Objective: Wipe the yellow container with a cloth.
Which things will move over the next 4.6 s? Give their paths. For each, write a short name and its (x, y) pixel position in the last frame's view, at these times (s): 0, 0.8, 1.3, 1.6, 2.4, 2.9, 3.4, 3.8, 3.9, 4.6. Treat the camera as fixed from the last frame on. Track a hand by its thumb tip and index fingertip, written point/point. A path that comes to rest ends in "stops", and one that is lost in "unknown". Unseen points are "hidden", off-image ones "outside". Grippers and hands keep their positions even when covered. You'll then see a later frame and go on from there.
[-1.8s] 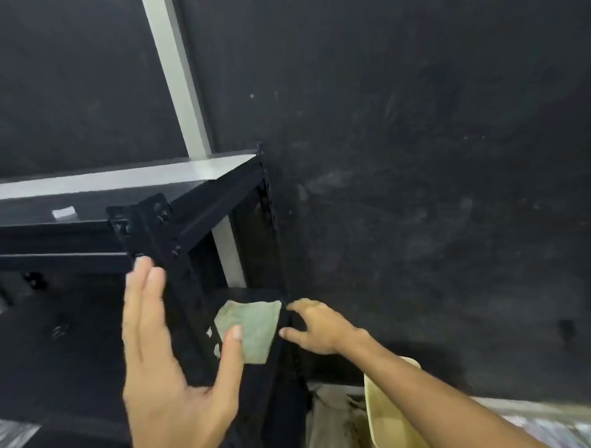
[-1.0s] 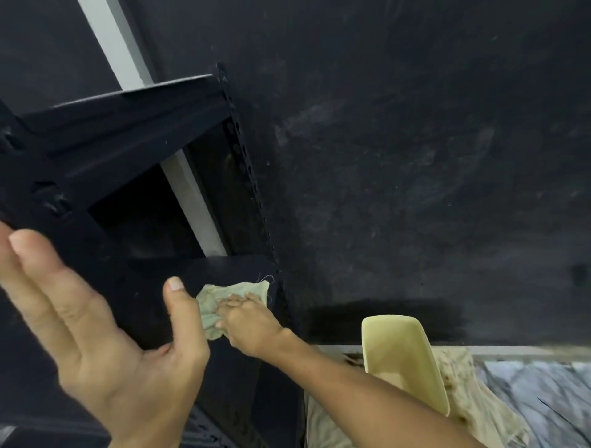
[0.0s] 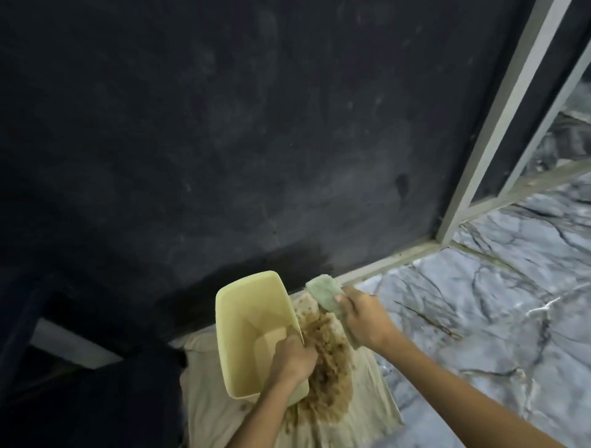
small green cloth: (329, 297) (266, 339) (244, 339) (289, 327) (303, 338) (295, 347) (230, 338) (289, 323) (293, 324) (308, 335)
yellow plastic container: (260, 336) (267, 357) (267, 362) (258, 362) (258, 368) (258, 364) (266, 374) (269, 371) (267, 367) (261, 365)
left hand: (312, 337)/(298, 332) (255, 378)/(257, 351) (250, 393)/(238, 353) (250, 395)/(247, 365) (245, 405)/(249, 376) (252, 399)/(248, 372) (260, 399)/(253, 375) (222, 303)/(243, 318) (225, 302)/(236, 319) (240, 369)/(240, 361)
right hand: (339, 294)/(343, 308) (264, 348)/(263, 335) (230, 350)/(230, 320) (292, 322)/(296, 306) (306, 341)/(312, 321) (295, 358)/(299, 333) (225, 340)/(223, 316) (291, 319)/(289, 308) (295, 321)/(292, 310) (318, 331)/(306, 332)

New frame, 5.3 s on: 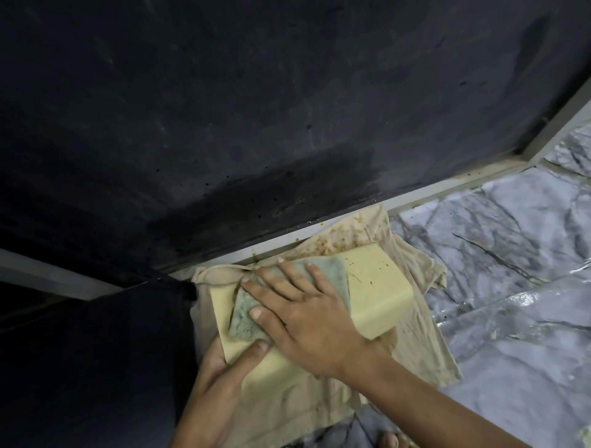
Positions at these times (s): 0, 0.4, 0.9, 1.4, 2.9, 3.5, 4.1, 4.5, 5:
small green cloth: (282, 291) (342, 269) (304, 284) (378, 262) (301, 293) (253, 283) (319, 278) (335, 271) (363, 262)
yellow plastic container: (309, 314) (295, 317) (309, 317) (312, 321) (289, 303) (301, 297) (294, 298) (288, 303) (303, 303)
left hand: (280, 348)/(267, 305) (264, 339)/(262, 311) (276, 345)/(266, 307) (258, 328)/(264, 311) (273, 339)/(256, 308) (276, 341)/(237, 289) (282, 342)/(268, 304) (278, 353)/(268, 320) (229, 232)/(240, 253)
right hand: (257, 310)/(246, 279) (350, 263)/(352, 239) (285, 299)/(287, 263) (385, 257)/(377, 252) (295, 283)/(278, 263) (227, 301)/(222, 261) (293, 281)/(302, 249) (332, 279)/(334, 248) (368, 266)/(363, 253)

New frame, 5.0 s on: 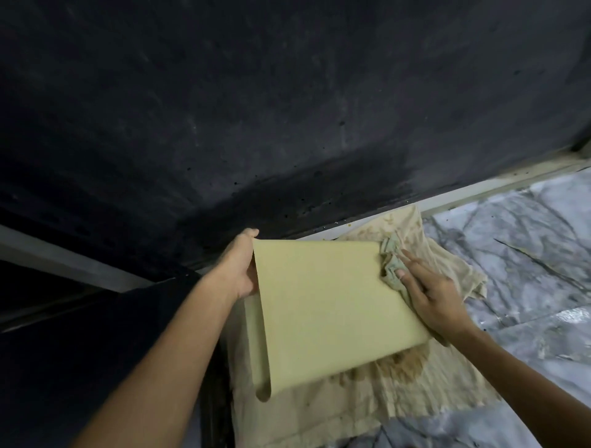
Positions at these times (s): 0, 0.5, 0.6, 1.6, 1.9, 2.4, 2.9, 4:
small green cloth: (394, 268) (455, 291) (464, 288) (276, 291) (357, 254) (314, 273) (382, 250) (495, 261)
yellow plastic container: (331, 309) (327, 285) (330, 290) (325, 301) (309, 303) (319, 302) (319, 301) (304, 288)
left hand: (256, 233)/(267, 255) (261, 284)/(277, 283) (262, 298)/(281, 291) (284, 329)/(288, 316) (280, 323)/(279, 314) (280, 323)/(283, 307) (274, 313)/(275, 297) (276, 367)/(319, 342)
right hand: (400, 273)/(394, 258) (469, 282)/(456, 296) (482, 286)/(460, 297) (259, 311)/(252, 280) (358, 257)/(363, 230) (293, 288)/(294, 252) (389, 250)/(384, 232) (515, 263)/(493, 231)

